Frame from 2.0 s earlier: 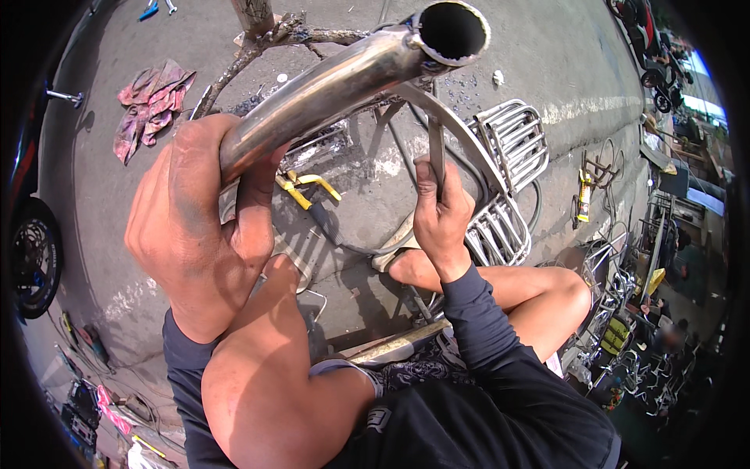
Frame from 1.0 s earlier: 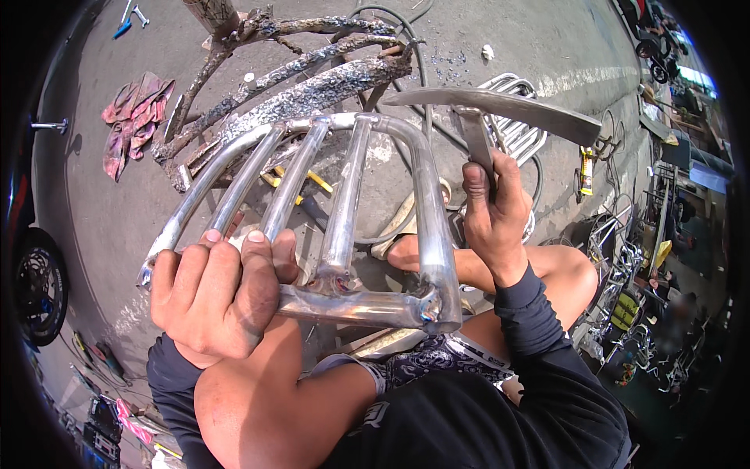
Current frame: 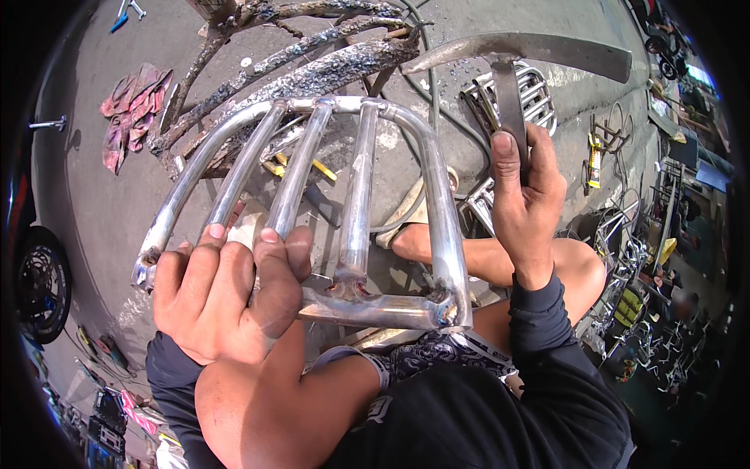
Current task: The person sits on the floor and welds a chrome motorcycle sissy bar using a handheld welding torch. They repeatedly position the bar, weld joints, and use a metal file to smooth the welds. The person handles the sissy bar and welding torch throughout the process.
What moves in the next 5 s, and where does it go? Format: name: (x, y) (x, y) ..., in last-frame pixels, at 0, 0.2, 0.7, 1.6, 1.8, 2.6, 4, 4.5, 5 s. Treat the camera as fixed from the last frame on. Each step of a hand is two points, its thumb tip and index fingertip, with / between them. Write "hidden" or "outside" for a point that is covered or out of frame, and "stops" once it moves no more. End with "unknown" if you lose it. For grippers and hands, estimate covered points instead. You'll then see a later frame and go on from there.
chrome tubular sissy bar rack: (314, 205) (313, 202) (290, 217) (151, 183) (148, 195) (147, 221) (169, 222) (229, 201) (230, 194)
T-shaped metal chipping hammer: (506, 76) (454, 85) (466, 80) (401, 193) (382, 224) (388, 257) (419, 116) (413, 72) (363, 119)
left hand: (303, 269)/(284, 233) (300, 271)/(285, 241) (232, 245)/(223, 253) (88, 127)/(91, 135) (104, 153)/(105, 160) (139, 185)/(135, 190) (95, 205)/(91, 226) (209, 237)/(195, 256) (232, 268)/(228, 294)
right hand: (487, 136)/(494, 129) (474, 146)/(483, 137) (469, 147)/(476, 134) (393, 194)/(402, 178) (391, 210)/(403, 181) (391, 212)/(390, 176) (412, 181)/(395, 174) (419, 148)/(414, 141) (382, 178)/(390, 169)

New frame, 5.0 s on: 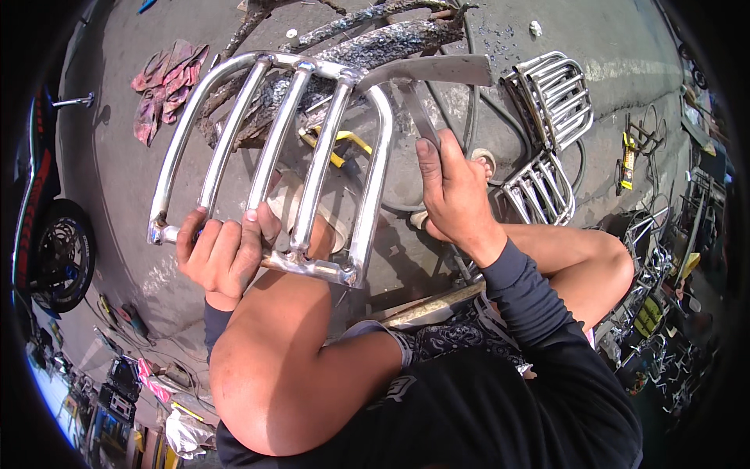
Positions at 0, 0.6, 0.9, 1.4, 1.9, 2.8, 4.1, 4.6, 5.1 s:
T-shaped metal chipping hammer: (410, 94) (413, 108) (416, 112) (485, 129) (405, 110) (437, 100) (397, 110) (449, 131) (456, 111)
left hand: (270, 232)/(263, 258) (306, 297)/(301, 318) (302, 277)/(296, 298) (311, 293)/(306, 312) (312, 298)/(308, 317) (311, 290)/(308, 308) (311, 297)/(309, 313) (303, 288)/(301, 303) (264, 240)/(261, 253)
right hand: (428, 151)/(435, 144) (419, 154)/(425, 146) (419, 157)/(425, 149) (427, 160)/(430, 149) (410, 156)/(417, 147) (416, 153)/(424, 138) (407, 156)/(414, 141) (413, 155)/(418, 150) (428, 150)/(431, 144)

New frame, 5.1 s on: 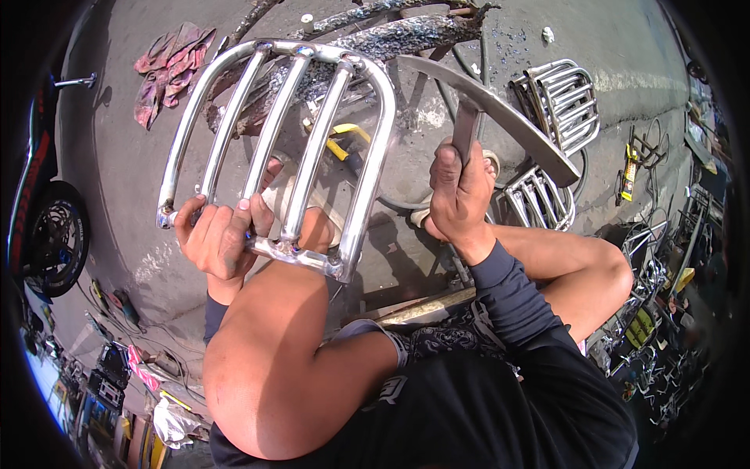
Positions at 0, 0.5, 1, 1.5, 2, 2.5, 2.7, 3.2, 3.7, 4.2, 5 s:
chrome tubular sissy bar rack: (274, 148) (243, 67) (225, 25) (254, 13) (228, 27) (245, 69) (286, 54) (281, 42) (344, 82) (343, 82) (347, 76)
T-shaped metal chipping hammer: (469, 111) (458, 117) (514, 82) stops
yellow welding electrode holder: (341, 147) (341, 147) (343, 140) (390, 294) (644, 158) (507, 123) (507, 123) (501, 112) (524, 96) (513, 80) (509, 84)
left hand: (263, 232)/(260, 245) (186, 54)/(155, 81) outside outside (166, 6)/outside (178, 117)/(144, 80) (212, 146)/(179, 95) (218, 146)/(200, 84) (293, 183)/(306, 109) (310, 167)/(307, 113) (303, 160)/(307, 109)
right hand: (438, 149)/(441, 142) (446, 141)/(460, 132) (361, 173)/(363, 148) (432, 253)/(437, 217) (598, 150)/(595, 106) (483, 169)/(502, 90) (483, 172)/(496, 105) (483, 170)/(500, 100) (473, 167)/(529, 93) (462, 153)/(516, 78) (454, 160)/(509, 72)

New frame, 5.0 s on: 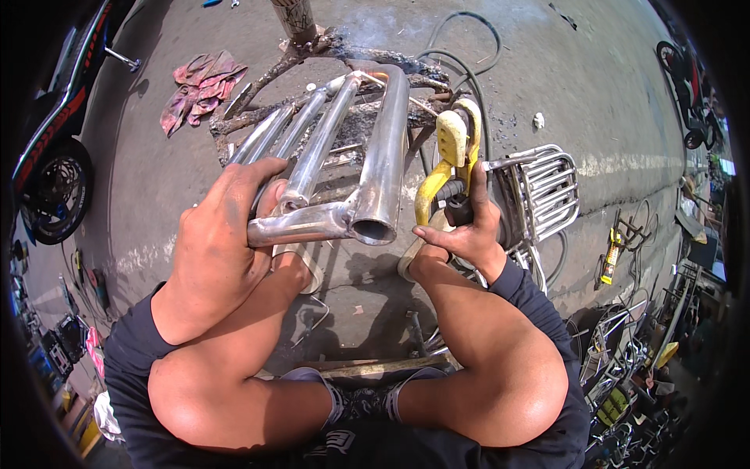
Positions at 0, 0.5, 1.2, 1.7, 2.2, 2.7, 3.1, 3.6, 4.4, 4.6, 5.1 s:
chrome tubular sissy bar rack: (319, 147) (312, 151) (311, 151) (311, 151) (311, 152) (311, 153) (294, 125) (285, 112) (279, 121) stops
yellow welding electrode holder: (451, 164) (444, 163) (442, 160) (442, 165) (437, 161) (435, 159) (442, 167) (445, 173) (433, 164) (431, 162) (441, 164)
left hand: (276, 203)/(284, 166) (259, 197)/(271, 169) (257, 196)/(270, 170) (256, 197)/(270, 169) (256, 197)/(270, 169) (255, 199)/(269, 170) (234, 182)/(239, 149) (228, 188)/(233, 153) (228, 181)/(235, 158) (229, 179)/(235, 159) (251, 167)/(238, 150)

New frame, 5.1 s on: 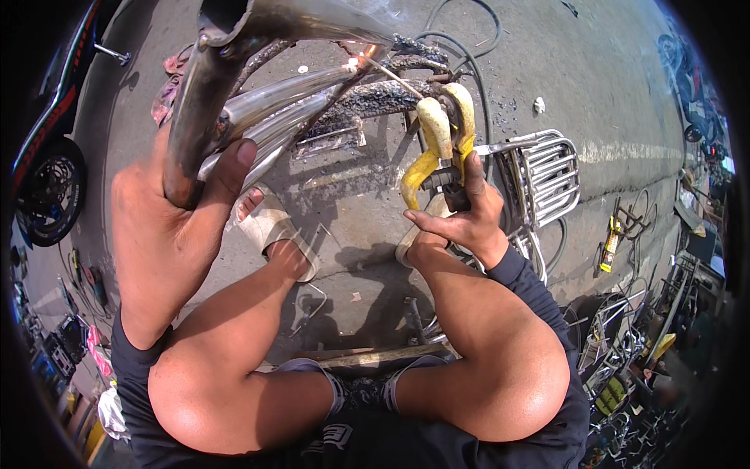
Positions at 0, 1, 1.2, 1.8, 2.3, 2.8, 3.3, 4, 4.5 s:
chrome tubular sissy bar rack: (267, 100) (239, 104) (241, 103) (220, 105) (204, 112) stops
yellow welding electrode holder: (441, 147) (416, 129) (416, 128) (423, 131) (404, 121) (398, 118) (410, 121) (399, 117) (397, 116)
left hand: (237, 152)/(223, 135) (210, 139)/(208, 146) (210, 140)/(209, 149) (174, 142)/(187, 146) (157, 144)/(177, 149) stops
right hand: (409, 214)/(462, 143) (400, 208)/(449, 131) (400, 210)/(446, 130) (401, 205)/(452, 132) (394, 204)/(439, 126) (388, 200)/(431, 123) (389, 202)/(440, 124) (387, 198)/(431, 120) (386, 199)/(431, 119)

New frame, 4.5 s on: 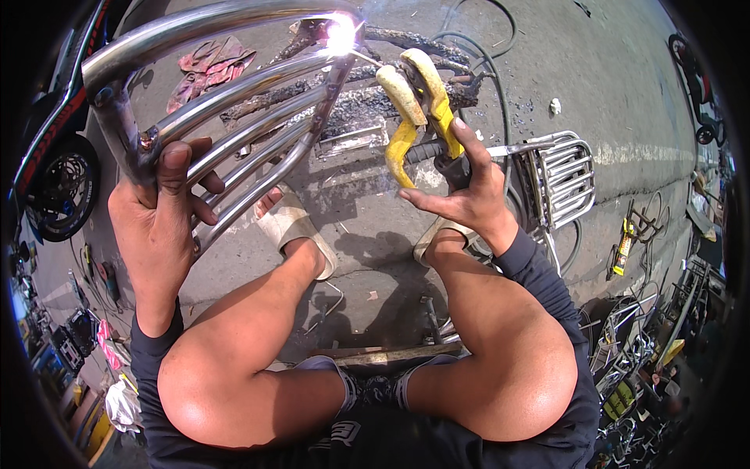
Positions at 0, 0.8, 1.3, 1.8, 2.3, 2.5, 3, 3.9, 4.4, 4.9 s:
chrome tubular sissy bar rack: (230, 110) (228, 111) (229, 113) (234, 126) (237, 125) (235, 127) stops
yellow welding electrode holder: (421, 116) (421, 117) (418, 117) (452, 132) (421, 118) (417, 116) (410, 113) (411, 115) (408, 113) (418, 113)
left hand: (181, 143)/(199, 146) (181, 143)/(198, 145) (178, 143)/(196, 145) (173, 123)/(202, 148) (171, 110)/(201, 140) (171, 113)/(201, 143) stops
right hand: (408, 198)/(455, 121) (406, 197)/(454, 122) (405, 199)/(456, 121) (420, 212)/(484, 137) (407, 201)/(457, 123) (405, 199)/(452, 118) (403, 196)/(444, 116) stops

